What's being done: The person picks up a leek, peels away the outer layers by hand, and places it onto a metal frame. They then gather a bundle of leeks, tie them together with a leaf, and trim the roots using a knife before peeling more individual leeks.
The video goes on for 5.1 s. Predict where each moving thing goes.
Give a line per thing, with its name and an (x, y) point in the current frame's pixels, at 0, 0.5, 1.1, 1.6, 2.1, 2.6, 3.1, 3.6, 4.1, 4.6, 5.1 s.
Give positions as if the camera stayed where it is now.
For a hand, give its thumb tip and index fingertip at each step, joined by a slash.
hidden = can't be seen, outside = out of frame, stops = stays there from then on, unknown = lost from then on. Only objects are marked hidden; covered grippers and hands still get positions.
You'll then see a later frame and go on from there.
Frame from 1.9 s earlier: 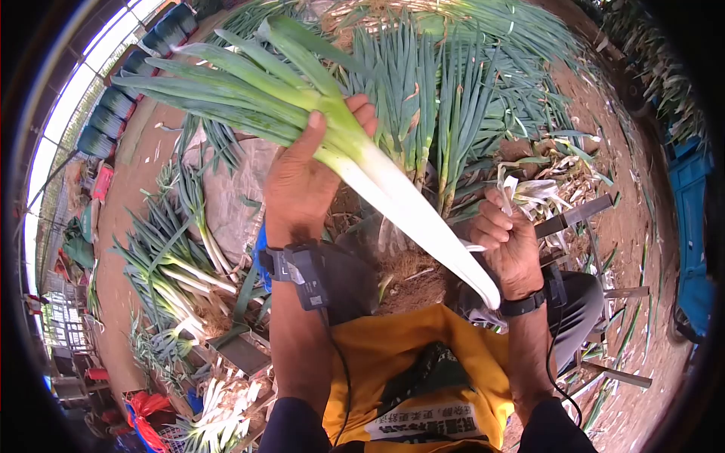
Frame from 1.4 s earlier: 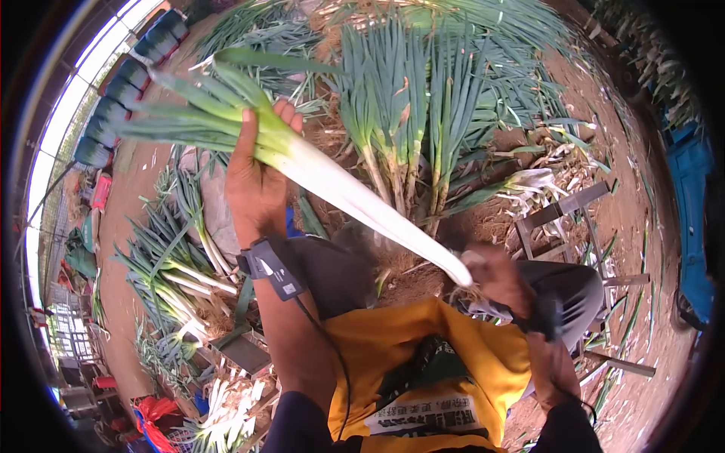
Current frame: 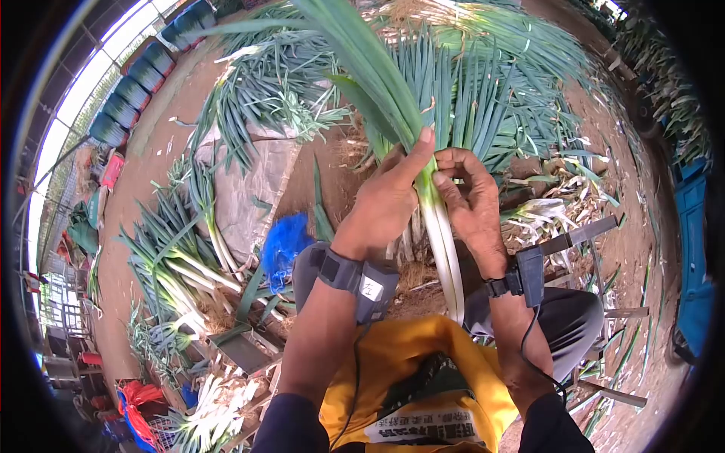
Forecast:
leek with thick white double stalk: (426, 181) (371, 177) (351, 185) (317, 193) stops
leek with long white stalk: (431, 180) (431, 180) (431, 180) (431, 180) (439, 166) (462, 128) (432, 112) (399, 171) (407, 166) (418, 182) (422, 180)
left hand: (424, 145)/(436, 141) (371, 170)/(354, 111) (354, 126)/(328, 119) (354, 128)/(357, 129) (377, 128)/(384, 135) (405, 137)/(400, 137) (402, 117)/(403, 121) (387, 124)/(397, 122) (401, 121)/(402, 122) (410, 133)/(421, 108) (402, 119)/(417, 125)
right hand: (436, 179)/(440, 162) (429, 270)/(432, 258) (365, 278)/(366, 272) (446, 225)/(444, 228) (425, 220)/(426, 222) (455, 196)/(468, 187) (448, 259)/(461, 238) (430, 262)/(446, 223) (426, 192)/(423, 169) (443, 191)/(421, 188) (461, 177)/(449, 186)

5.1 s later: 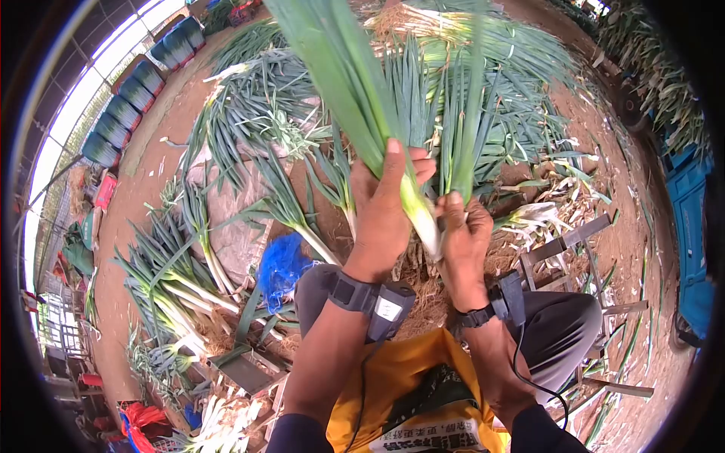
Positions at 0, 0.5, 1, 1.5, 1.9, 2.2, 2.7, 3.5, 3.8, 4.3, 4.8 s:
leek with long white stalk: (412, 202) (343, 195) (307, 192) (348, 203) (401, 214) (420, 214) (399, 227) (315, 204) (331, 198) (344, 192) (354, 196)
peeled green leek leaf: (464, 164) (386, 242) (416, 321) (593, 140) hidden hidden hidden hidden hidden hidden hidden
left hand: (391, 142)/(405, 145) (288, 134)/(332, 145) (234, 134)/(278, 129) (265, 136)/(336, 128) (330, 133)/(411, 148) (341, 135)/(412, 155) (299, 141)/(371, 152) (200, 171)/(256, 147) (224, 166)/(276, 140) (237, 158)/(291, 144) (250, 161)/(303, 148)
right hand: (452, 194)/(440, 202) (406, 284)/(406, 278) (443, 329)/(453, 328) (566, 192)/(569, 178) (413, 233)/(411, 210) (431, 216)/(424, 215) (464, 226)/(462, 240) (537, 212)/(557, 193) (438, 276)/(447, 249) (441, 263)/(448, 250) (450, 274)/(455, 268)

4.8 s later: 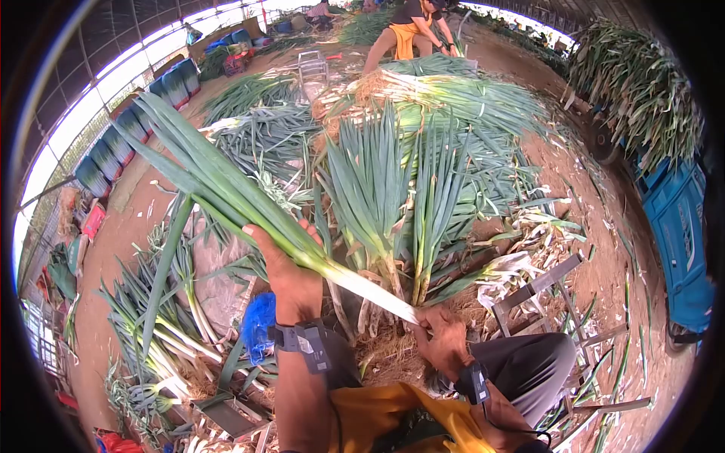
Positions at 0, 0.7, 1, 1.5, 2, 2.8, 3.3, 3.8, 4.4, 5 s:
leek with long white stalk: (323, 266) (328, 261) (336, 270) (327, 278) (292, 253) (276, 255) (239, 256) (271, 254) (308, 278) (333, 298)
left hand: (244, 228)/(287, 218) (290, 217)/(303, 215) (320, 216)/(326, 213) (289, 218)/(310, 215) (246, 220)/(263, 213) (235, 227)/(251, 220) (198, 247)/(214, 236) (226, 225)/(237, 217) (297, 222)/(285, 222) (325, 227)/(316, 227)
right hand: (416, 326)/(421, 320) (427, 335)/(430, 330) (427, 348)/(432, 345) (440, 363)/(442, 358) (453, 380)/(458, 376) (501, 322)/(498, 316) (557, 232)/(569, 198) (398, 335)/(396, 318) (344, 353)/(349, 345) (393, 315)/(396, 319)

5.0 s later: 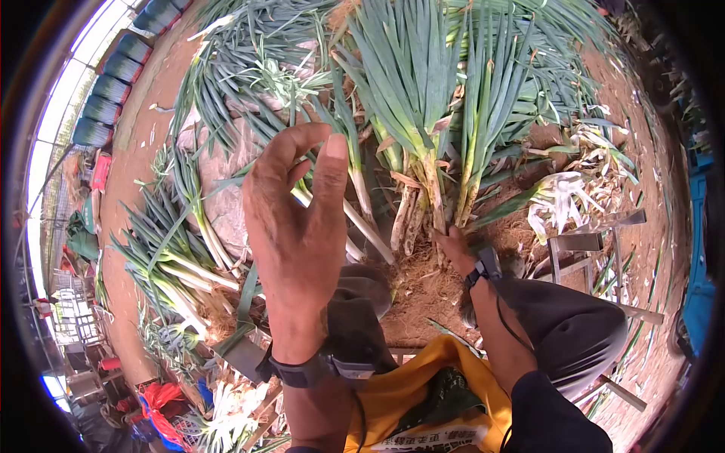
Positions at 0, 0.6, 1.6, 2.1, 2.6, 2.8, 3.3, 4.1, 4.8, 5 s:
leek with splayed leaves: (429, 164) (476, 110) (481, 207) (467, 257) (366, 253) (389, 247) (435, 255) (456, 278) (465, 270) (458, 269)
left hand: (337, 146)/(321, 142) (407, 156)/(378, 141) (455, 213)/(454, 141) (414, 156)/(443, 158) (243, 144)/(346, 133) (268, 144)/(353, 121) (346, 137)/(463, 137) (469, 234)/(487, 168) (481, 206)/(483, 157) (490, 187)/(488, 159)
right hand: (434, 232)/(437, 237) (523, 222)/(511, 218) (473, 257)/(488, 213) (494, 219)/(480, 220) (625, 156)/(627, 158) (612, 162)/(616, 148) (470, 272)/(455, 233) (449, 273)/(455, 218) (471, 295)/(496, 233) (463, 279)/(497, 232)

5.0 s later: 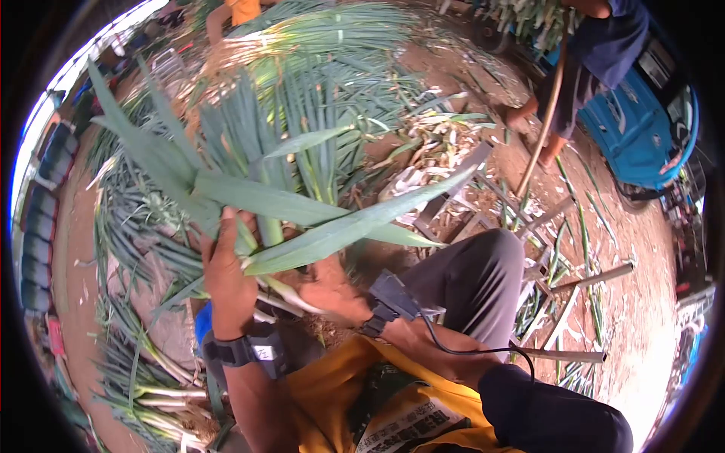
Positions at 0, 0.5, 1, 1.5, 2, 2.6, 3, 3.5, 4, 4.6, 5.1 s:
leek with splayed leaves: (252, 266) (223, 276) (152, 299) (194, 263) (206, 249) (208, 257) (217, 251) (231, 232) (220, 244) (187, 256) (220, 246)
left hand: (229, 215)/(239, 201) (174, 220)/(187, 221) (106, 282)/(115, 275) (146, 232)/(156, 246) (166, 230)/(178, 218) (159, 230)/(175, 210) (153, 228)/(180, 213) (223, 213)/(215, 202) (197, 219)/(197, 211) (168, 230)/(165, 223) (200, 230)/(198, 217)
right hand: (273, 275)/(281, 237) (312, 313)/(306, 292) (467, 121)/(466, 110) (265, 270)/(253, 229) (226, 264)/(223, 239) (220, 251)/(220, 246) (233, 236)/(238, 225) (243, 230)/(246, 221) (260, 232)/(254, 232) (386, 112)/(398, 83) (254, 259)/(240, 241)

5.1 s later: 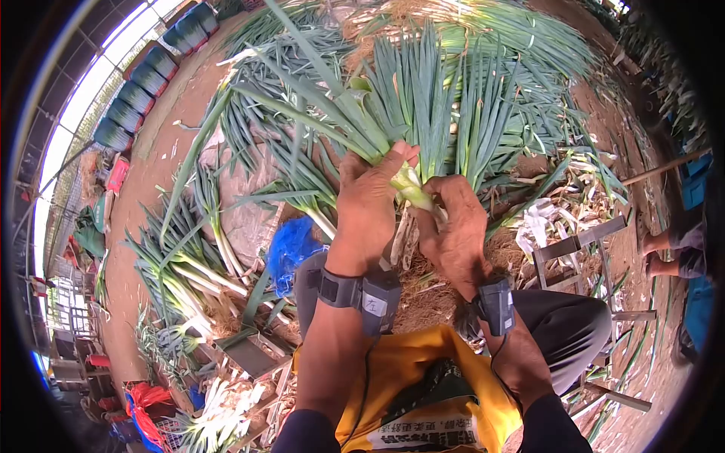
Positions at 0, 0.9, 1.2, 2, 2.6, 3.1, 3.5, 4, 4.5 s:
leek with splayed leaves: (406, 181) (405, 182) (409, 187) (400, 186) (287, 191) (307, 188) (348, 187) (344, 188) (356, 193)
left hand: (398, 154)/(395, 140) (407, 152)/(403, 147) (405, 154)/(405, 151) (380, 139)/(382, 142) (226, 153)/(240, 166) (254, 141)/(257, 162) (306, 126)/(308, 139) (297, 131)/(299, 146) (305, 133)/(306, 145)
right hand: (427, 212)/(431, 188) (423, 205)/(425, 186) (429, 213)/(431, 196) (434, 272)/(438, 264) (502, 265)/(508, 256) (574, 163)/(590, 143) (435, 247)/(438, 211) (457, 255)/(463, 237) (469, 260)/(466, 249)

